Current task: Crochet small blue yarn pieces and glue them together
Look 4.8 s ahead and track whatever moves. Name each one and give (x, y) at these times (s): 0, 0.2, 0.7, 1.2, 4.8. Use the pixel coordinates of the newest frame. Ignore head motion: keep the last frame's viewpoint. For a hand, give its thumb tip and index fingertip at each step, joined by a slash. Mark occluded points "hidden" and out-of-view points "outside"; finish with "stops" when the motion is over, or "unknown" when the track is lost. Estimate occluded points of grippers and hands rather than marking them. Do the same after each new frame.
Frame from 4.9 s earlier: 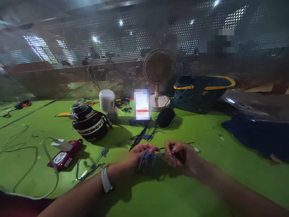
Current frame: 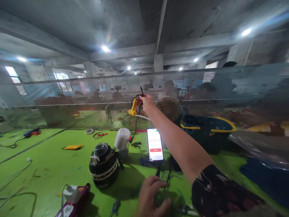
yellow hot glue gun: (134, 109) (144, 108) (211, 157) (217, 166) (191, 193)
left hand: (169, 200)/(168, 184) (162, 183)/(162, 176) (202, 171)/(204, 165) (204, 169)/(205, 167) (187, 188)/(185, 193)
right hand: (138, 91)/(139, 92) (154, 82)/(153, 81) (239, 126)/(250, 129) outside outside/(283, 204)

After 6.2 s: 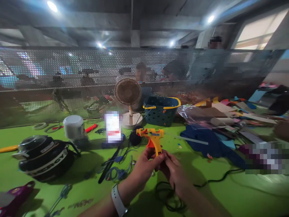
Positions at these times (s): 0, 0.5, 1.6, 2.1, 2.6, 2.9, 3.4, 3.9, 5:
small blue crochet piece: (121, 174) (121, 174) (121, 174) (121, 174) (119, 167) (116, 163) (118, 163) (121, 172) (117, 168)
yellow hot glue gun: (153, 137) (153, 138) (166, 140) (163, 142) stops
left hand: (167, 155)/(163, 151) (163, 151)/(163, 151) (142, 175)/(145, 172) (103, 171)/(106, 169) (112, 168)/(111, 172) (102, 152)/(110, 154) (116, 161)/(119, 160) (119, 174)/(116, 176) (111, 165)/(114, 163)
right hand: (161, 154)/(158, 153) (161, 152)/(159, 157) (170, 146)/(172, 151) (147, 164)/(146, 164) (123, 165)/(121, 167) (121, 161)/(122, 166) (118, 165)/(120, 170) (121, 165)/(125, 172) (117, 168)/(122, 173)

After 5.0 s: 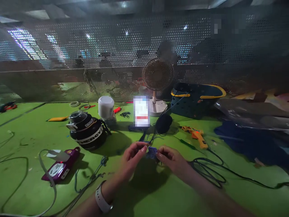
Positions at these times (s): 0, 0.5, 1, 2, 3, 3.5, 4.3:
small blue crochet piece: (152, 153) (152, 156) (155, 156) (153, 160) (145, 152) (144, 153) (150, 157)
white thread snips: hidden hidden hidden hidden (171, 155) (165, 157) (162, 157)
left hand: (148, 149)/(148, 147) (152, 155)/(152, 147) (156, 156)/(156, 156) (156, 163)/(153, 162) (147, 148)/(146, 148) (147, 147)/(147, 149) (151, 152)/(150, 154)
right hand: (156, 154)/(157, 159) (158, 152)/(160, 160) (161, 142)/(164, 156) (159, 143)/(163, 152) (179, 161)/(174, 156) (170, 162)/(162, 161) (156, 156)/(158, 160)

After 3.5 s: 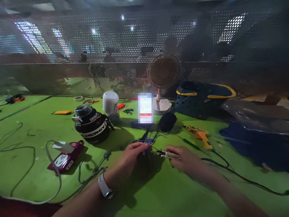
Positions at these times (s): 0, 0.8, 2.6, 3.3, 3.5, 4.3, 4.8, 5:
small blue crochet piece: (147, 150) (153, 154) (155, 154) (156, 154) (156, 151) (158, 154) stops
white thread snips: (168, 155) (165, 154) (166, 156) (172, 149) (169, 150) stops
left hand: (150, 144)/(150, 146) (154, 149)/(153, 151) (153, 149)/(158, 150) (157, 159)/(158, 149) (156, 156)/(157, 146) (156, 156)/(154, 154) (151, 164)/(163, 160) (153, 158)/(158, 150)
right hand: (173, 160)/(164, 159) (159, 153)/(160, 158) (160, 155)/(162, 159) (166, 147)/(166, 153) (168, 150)/(164, 146) (162, 151)/(163, 155) (168, 143)/(165, 145) (162, 152)/(161, 154)

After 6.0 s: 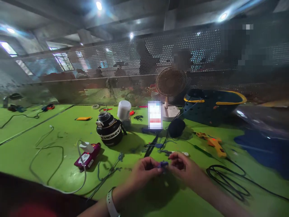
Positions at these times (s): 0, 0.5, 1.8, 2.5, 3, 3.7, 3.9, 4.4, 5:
small blue crochet piece: (164, 165) (162, 162) (163, 144) (163, 147) (157, 142) stops
left hand: (165, 170)/(158, 169) (162, 164)/(160, 165) (163, 146)/(156, 145) (167, 144)/(168, 152) (160, 139)/(153, 136) (161, 146)/(157, 135) (161, 147)/(160, 137) (161, 147)/(158, 136) (158, 146)/(155, 133)
right hand: (165, 164)/(168, 160) (163, 160)/(163, 161) (166, 143)/(167, 145) (164, 154)/(162, 154) (168, 157)/(168, 159) (183, 150)/(183, 150) (204, 150)/(201, 147) (201, 150)/(200, 150) (199, 150)/(195, 148)

